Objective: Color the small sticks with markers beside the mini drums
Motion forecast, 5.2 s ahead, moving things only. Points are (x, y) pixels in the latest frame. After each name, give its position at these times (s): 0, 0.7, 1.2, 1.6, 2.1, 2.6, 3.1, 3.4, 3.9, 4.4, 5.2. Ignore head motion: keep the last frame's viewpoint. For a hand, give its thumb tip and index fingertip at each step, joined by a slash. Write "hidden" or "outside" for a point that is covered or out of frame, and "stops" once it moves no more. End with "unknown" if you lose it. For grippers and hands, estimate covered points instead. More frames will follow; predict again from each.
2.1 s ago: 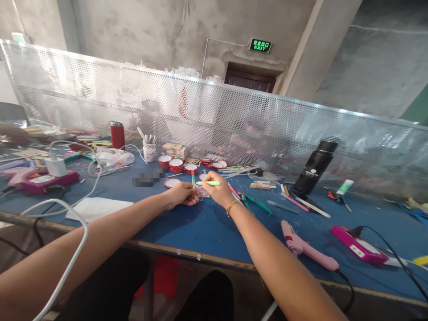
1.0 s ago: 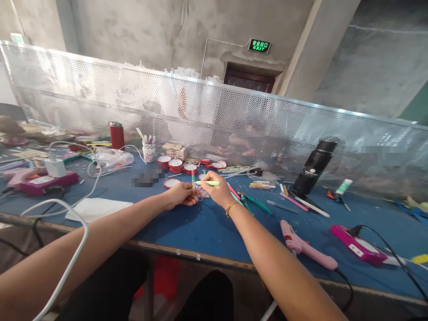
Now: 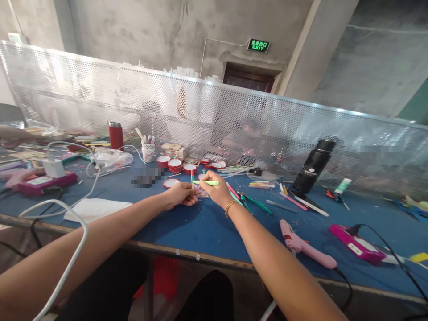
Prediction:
light green marker: (207, 183) (208, 183) (208, 182) (209, 181) (207, 182) (208, 181) (213, 179) (210, 180) (210, 179) (213, 177) (218, 178)
right hand: (202, 183)/(204, 184) (202, 183)/(204, 184) (202, 182)/(204, 184) (202, 182)/(204, 183) (202, 181)/(203, 182) (202, 181)/(203, 182) (205, 179)/(204, 178) (202, 180)/(202, 179) (203, 177)/(202, 180) (205, 175)/(206, 179) (209, 175)/(210, 176)

